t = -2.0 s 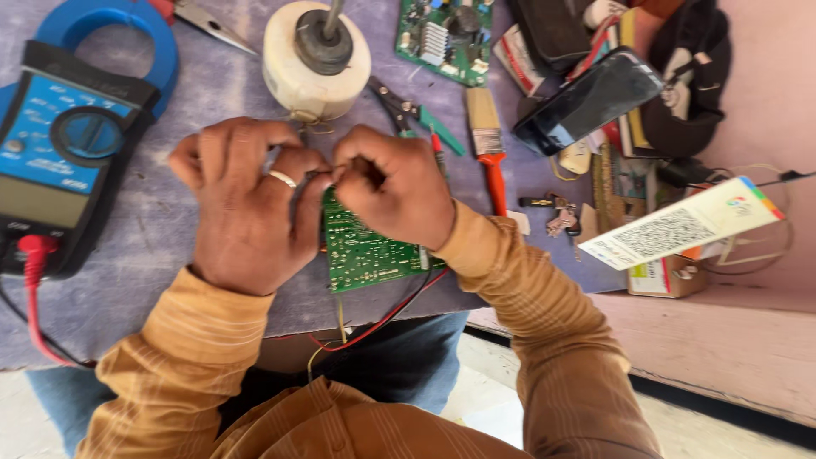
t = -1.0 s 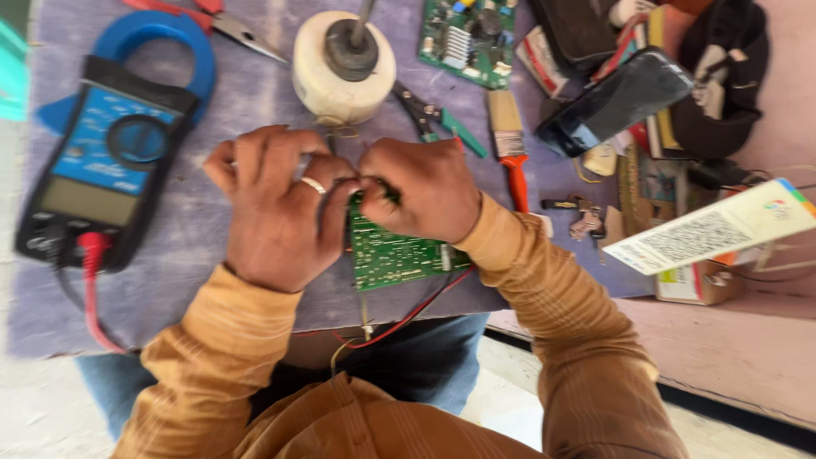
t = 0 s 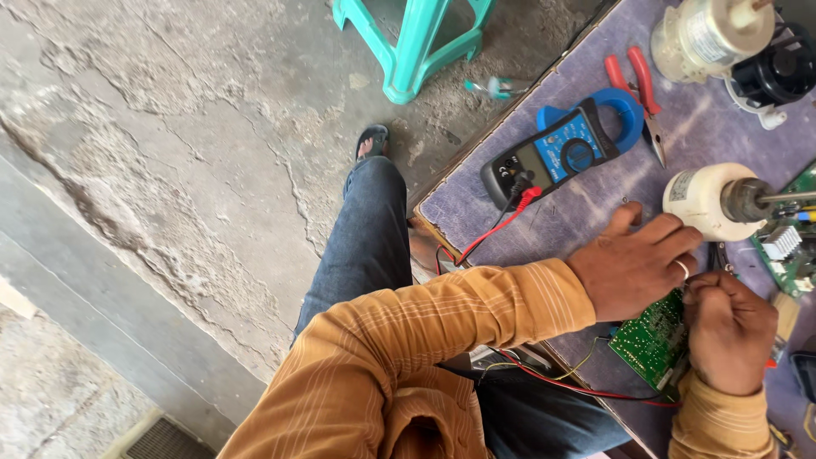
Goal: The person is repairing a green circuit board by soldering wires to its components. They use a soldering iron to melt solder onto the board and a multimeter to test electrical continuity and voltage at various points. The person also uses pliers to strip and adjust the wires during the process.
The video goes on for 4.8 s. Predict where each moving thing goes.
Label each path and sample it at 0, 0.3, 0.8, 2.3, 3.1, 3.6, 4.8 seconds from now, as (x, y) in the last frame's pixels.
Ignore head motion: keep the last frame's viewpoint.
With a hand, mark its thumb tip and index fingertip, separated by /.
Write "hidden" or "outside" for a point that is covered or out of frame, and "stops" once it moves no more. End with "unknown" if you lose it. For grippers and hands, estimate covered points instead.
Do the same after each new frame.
thin motor lead wires: (681, 279) (677, 272) (670, 259) (678, 270) (689, 271) (684, 263) (681, 266)
left hand: (666, 284)/(680, 267) (648, 273)/(665, 263) (665, 246)/(665, 239) (676, 274)/(689, 264) (683, 270)/(690, 260) (675, 263)/(684, 253) (676, 275)/(687, 266)
right hand: (710, 290)/(687, 295) (724, 276)/(713, 285) (671, 272)/(696, 259) (677, 278)/(690, 277) (717, 279)/(720, 282) (667, 273)/(687, 270) (669, 275)/(679, 272)

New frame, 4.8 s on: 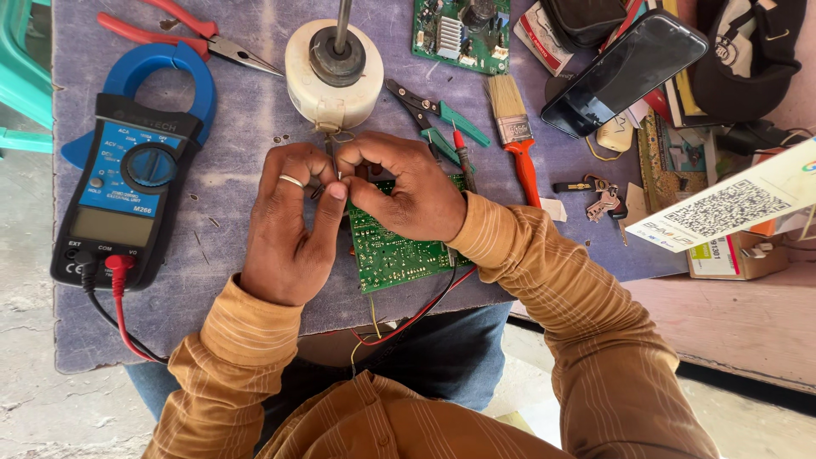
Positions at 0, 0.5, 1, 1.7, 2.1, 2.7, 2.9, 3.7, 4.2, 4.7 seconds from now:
left hand: (337, 188)/(332, 175) (331, 178)/(323, 170) (326, 184)/(330, 166) (327, 184)/(330, 178) (331, 189)/(334, 178) (322, 173)/(319, 156) (327, 176)/(324, 159) (326, 180)/(328, 168) (328, 183)/(328, 171) (332, 186)/(329, 169)
right hand: (344, 187)/(347, 177) (351, 183)/(356, 179) (361, 187)/(361, 180) (359, 184)/(358, 179) (362, 181)/(363, 175) (351, 185)/(355, 173) (347, 183)/(352, 173) (344, 181)/(346, 173) (341, 184)/(346, 169) (364, 177)/(367, 175)

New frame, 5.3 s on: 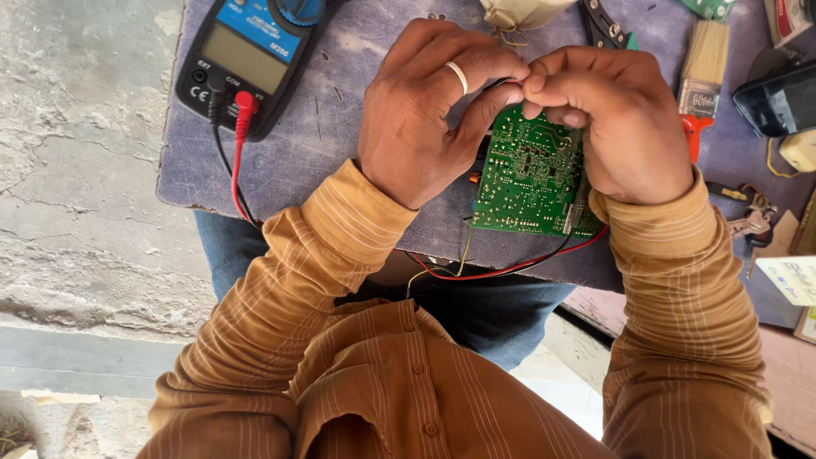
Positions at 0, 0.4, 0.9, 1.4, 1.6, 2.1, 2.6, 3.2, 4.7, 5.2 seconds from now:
thin motor lead wires: (516, 82) (515, 78) (503, 78) (505, 75) (510, 75) (505, 67) (505, 71) (506, 65) (512, 73) (504, 69)
left hand: (508, 91)/(512, 72) (501, 85)/(505, 81) (497, 84)/(504, 74) (503, 77)/(503, 67) stops
right hand: (550, 80)/(527, 87) (530, 101)/(539, 82) (547, 90)/(535, 82) (516, 82)/(523, 81) (534, 82)/(534, 80) (575, 90)/(571, 96) (544, 83)/(540, 76) (556, 78)/(556, 68) (536, 79)/(537, 59) (534, 84)/(553, 59)

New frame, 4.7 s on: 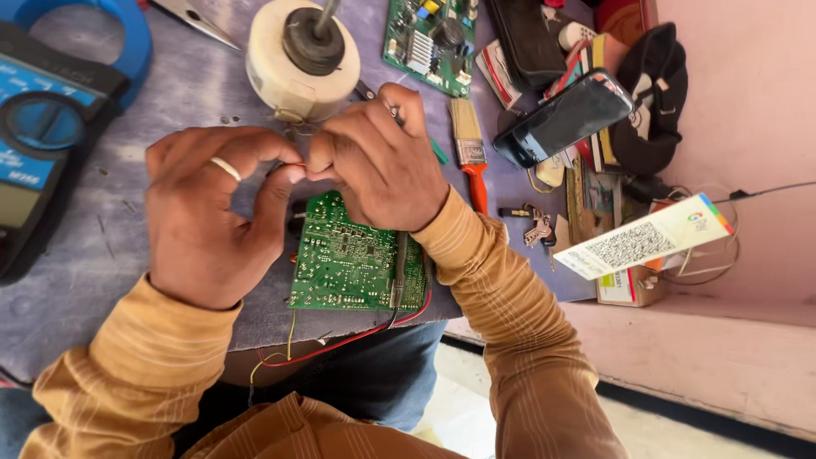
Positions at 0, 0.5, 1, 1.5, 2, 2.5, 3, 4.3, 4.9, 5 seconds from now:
thin motor lead wires: (298, 164) (289, 162) (291, 167) (294, 165) (292, 158) (288, 158) (301, 158) (314, 173) stops
left hand: (292, 169)/(286, 159) (293, 166)/(284, 161) (292, 173)/(287, 168) (296, 168)/(290, 161) (292, 166)/(288, 154) (294, 162)/(288, 155) (295, 165)/(284, 158) (308, 174)/(307, 161) (318, 184)/(313, 173) (318, 184)/(310, 172)
right hand: (327, 164)/(317, 150) (321, 170)/(329, 149) (332, 176)/(313, 163) (305, 174)/(316, 169) (315, 162)/(311, 142) (301, 165)/(310, 154) (319, 160)/(325, 165) (366, 161)/(349, 160) (360, 181)/(352, 177) (360, 182)/(351, 178)

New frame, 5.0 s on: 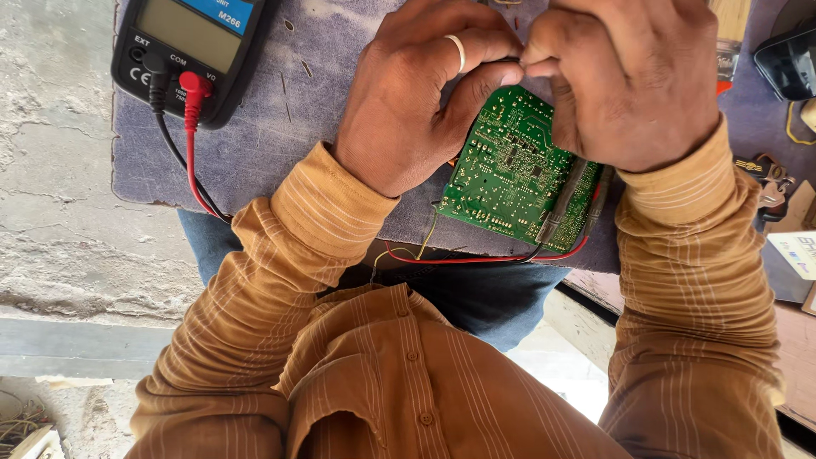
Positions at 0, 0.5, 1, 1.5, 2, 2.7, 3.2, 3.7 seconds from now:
thin motor lead wires: (513, 61) (513, 60) (519, 65) (516, 56) (515, 47) (518, 39) (515, 53) (485, 50)
left hand: (511, 74)/(508, 55) (506, 75)/(501, 59) (512, 65)/(518, 51) (512, 63)/(516, 46) (504, 56)/(505, 46) (499, 56)/(506, 29) (498, 61)/(501, 46) (484, 59)/(497, 38)
right hand: (558, 81)/(551, 72) (562, 85)/(558, 74) (535, 75)/(532, 79) (541, 66)/(547, 58) (539, 48)/(552, 34) (571, 31)/(554, 12) (523, 62)/(544, 61) (683, 83)/(700, 78)

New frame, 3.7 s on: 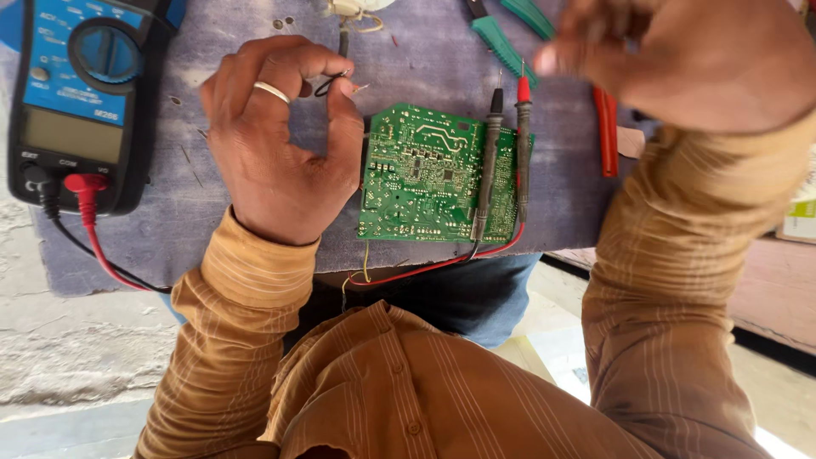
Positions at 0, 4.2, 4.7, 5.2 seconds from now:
thin motor lead wires: (342, 84) (374, 79) stops

